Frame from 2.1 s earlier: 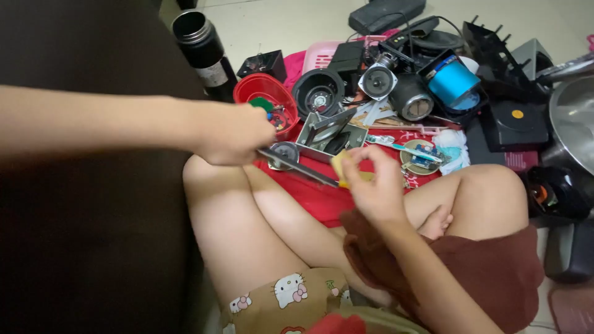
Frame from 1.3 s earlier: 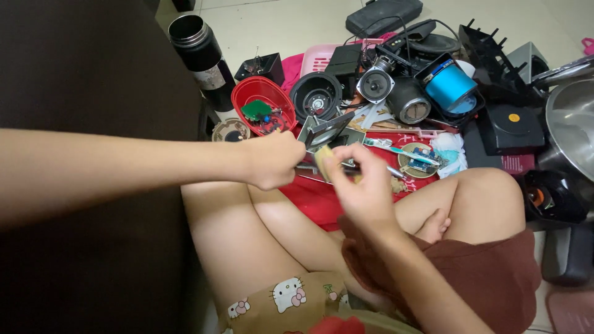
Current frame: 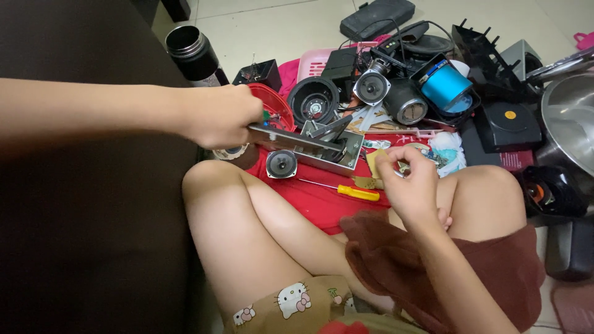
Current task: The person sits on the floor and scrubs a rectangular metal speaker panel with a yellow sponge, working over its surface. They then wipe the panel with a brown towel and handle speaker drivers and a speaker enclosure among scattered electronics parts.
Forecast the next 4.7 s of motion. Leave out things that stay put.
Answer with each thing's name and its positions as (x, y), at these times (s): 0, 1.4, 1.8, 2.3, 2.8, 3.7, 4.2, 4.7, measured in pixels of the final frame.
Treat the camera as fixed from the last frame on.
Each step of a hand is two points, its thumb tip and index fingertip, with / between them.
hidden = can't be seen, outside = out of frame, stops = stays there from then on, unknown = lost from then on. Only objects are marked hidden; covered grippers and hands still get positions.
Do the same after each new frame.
rectangular metal mesh speaker panel: (295, 139) (320, 172) (322, 164) (327, 171) (331, 181) (341, 204) (351, 207) (353, 219)
small yellow sponge: (375, 162) (321, 168) (360, 167) (362, 164) (360, 162) (357, 207) (366, 196) (361, 206)
left hand: (258, 140)/(233, 137) (285, 167)/(279, 171) (286, 167)/(280, 167) (310, 208)/(305, 176) (331, 174)/(329, 177) (344, 197)/(342, 197) (348, 201)/(352, 195) (347, 217)/(347, 217)
right hand: (380, 158)/(384, 164) (318, 167)/(321, 173) (357, 169)/(358, 177) (365, 162)/(371, 164) (359, 155)/(365, 158) (360, 209)/(365, 204) (363, 193)/(364, 188) (362, 204)/(362, 200)

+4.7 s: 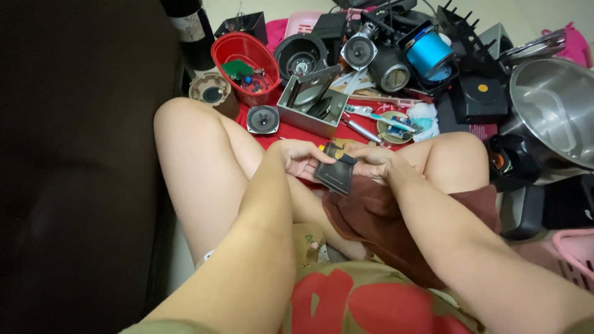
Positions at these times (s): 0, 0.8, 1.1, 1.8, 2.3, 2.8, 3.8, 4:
rectangular metal mesh speaker panel: (336, 168) (333, 165) (333, 166) (332, 169) (335, 170) (333, 164) (323, 143) (318, 139)
small yellow sponge: (344, 157) (343, 156) (341, 154) (338, 158) (329, 149) (338, 160) (322, 166) (334, 148)
left hand: (332, 163)/(331, 166) (324, 159)/(324, 164) (324, 160)/(323, 165) (325, 163)/(326, 166) (332, 167)/(331, 170) (335, 159)/(329, 155) (313, 139)/(319, 138) (306, 136)/(312, 132)
right hand: (345, 154)/(346, 151) (341, 163)/(335, 159) (339, 158)/(336, 156) (339, 157)/(337, 154) (335, 150)/(337, 145) (336, 161)/(339, 149) (315, 168)/(324, 164) (335, 151)/(342, 154)

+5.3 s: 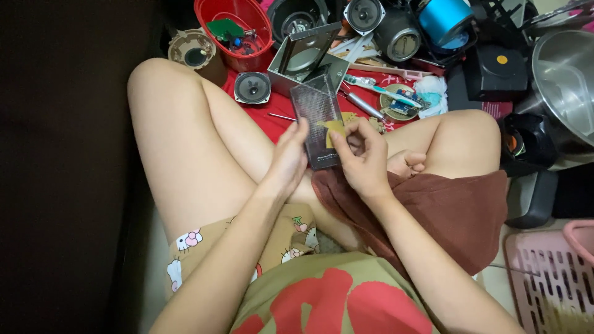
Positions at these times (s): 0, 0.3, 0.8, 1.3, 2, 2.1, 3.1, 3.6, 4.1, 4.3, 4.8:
rectangular metal mesh speaker panel: (317, 122) (297, 127) (320, 136) (319, 141) (329, 144) (331, 143) (344, 148) stops
small yellow sponge: (334, 133) (312, 157) (328, 141) (325, 128) (342, 114) (349, 116) (362, 128) stops
left hand: (304, 115)/(310, 112) (310, 116)/(320, 125) (325, 123)/(341, 138) (312, 111)/(337, 138) (339, 119)/(327, 154) (328, 126)/(304, 154) (195, 104)/(207, 93) (198, 112)/(214, 98) (248, 133)/(253, 116) (214, 130)/(226, 111) (197, 118)/(220, 98)
right hand: (334, 133)/(342, 138) (312, 157)/(317, 159) (322, 136)/(323, 132) (314, 122)/(325, 122) (335, 117)/(346, 111) (340, 118)/(350, 113) (361, 130)/(367, 128) (359, 131)/(364, 128) (354, 128)/(363, 126) (355, 130)/(365, 128) (361, 133)/(366, 131)

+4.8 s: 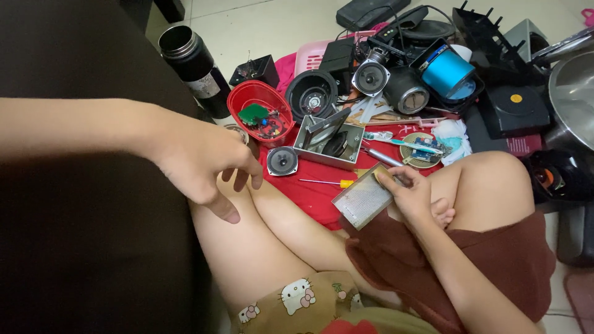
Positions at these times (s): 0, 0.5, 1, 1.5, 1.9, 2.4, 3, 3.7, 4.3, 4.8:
rectangular metal mesh speaker panel: (367, 197) (367, 196) (348, 191) (319, 186) (316, 183) (312, 163) (320, 172) (320, 169) (315, 177) (313, 164)
small yellow sponge: (381, 175) (383, 175) (368, 163) (318, 181) (315, 183) (302, 195) (308, 180) (298, 185) (310, 181) (295, 205)
left hand: (230, 218)/(246, 190) (231, 207)/(245, 183) (324, 169)/(305, 170) (310, 177)/(308, 174) (304, 171)/(303, 164) (301, 159)/(300, 152) (308, 167)/(311, 157) (307, 162)/(310, 153) (306, 166)/(309, 158) (302, 158)/(304, 149)
right hand: (380, 178)/(385, 175) (381, 177)/(386, 175) (356, 160)/(367, 157) (315, 181)/(326, 174) (314, 185)/(322, 177) (300, 199)/(308, 192) (307, 179)/(312, 176) (299, 187)/(301, 185) (315, 184)/(317, 182) (301, 205)/(303, 203)

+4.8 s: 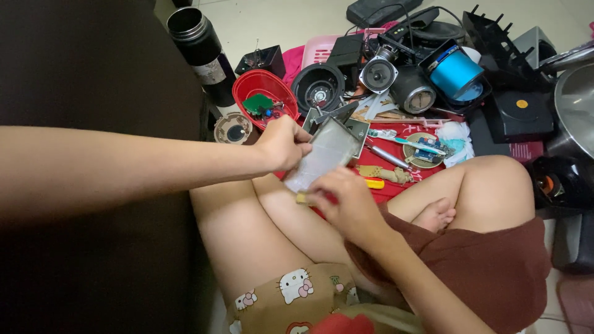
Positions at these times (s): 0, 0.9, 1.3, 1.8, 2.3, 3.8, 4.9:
rectangular metal mesh speaker panel: (322, 159) (323, 176) (322, 183) (323, 183) (336, 157) (329, 186) (326, 170)
small yellow sponge: (303, 198) (320, 179) (326, 170) (324, 174) (310, 184) (349, 158) (310, 183)
left hand: (311, 152)/(313, 143) (317, 163)/(320, 157) (315, 168)/(319, 161) (318, 167)/(324, 160) (321, 148)/(323, 139) (324, 167)/(327, 157) (320, 153)/(323, 146)
right hand: (308, 199)/(311, 197) (329, 178)/(328, 179) (328, 173)/(336, 172) (327, 176)/(334, 174) (311, 185)/(319, 182) (348, 163)/(357, 164) (311, 182)/(319, 184)

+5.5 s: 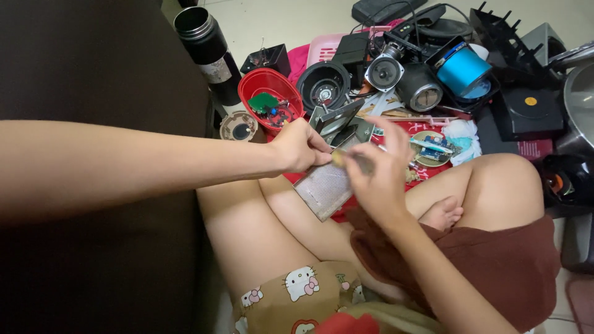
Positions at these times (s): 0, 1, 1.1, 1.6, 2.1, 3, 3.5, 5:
rectangular metal mesh speaker panel: (333, 178) (325, 177) (325, 171) (321, 177) (322, 183) (312, 179) (314, 179) (323, 168)
small yellow sponge: (339, 159) (328, 171) (316, 180) (328, 174) (346, 168) (327, 183) (325, 183) (346, 164)
left hand: (329, 160)/(333, 152) (323, 161)/(327, 155) (321, 154)/(324, 149) (317, 158)/(320, 154) (320, 164)/(324, 160) (309, 157)/(314, 159) (311, 160)/(315, 159) (295, 152)/(302, 145)
right hand: (341, 154)/(347, 158) (328, 173)/(339, 175) (317, 181)/(326, 182) (329, 178)/(337, 178) (349, 169)/(356, 171) (335, 186)/(338, 185) (329, 189)/(335, 187) (347, 171)/(351, 164)

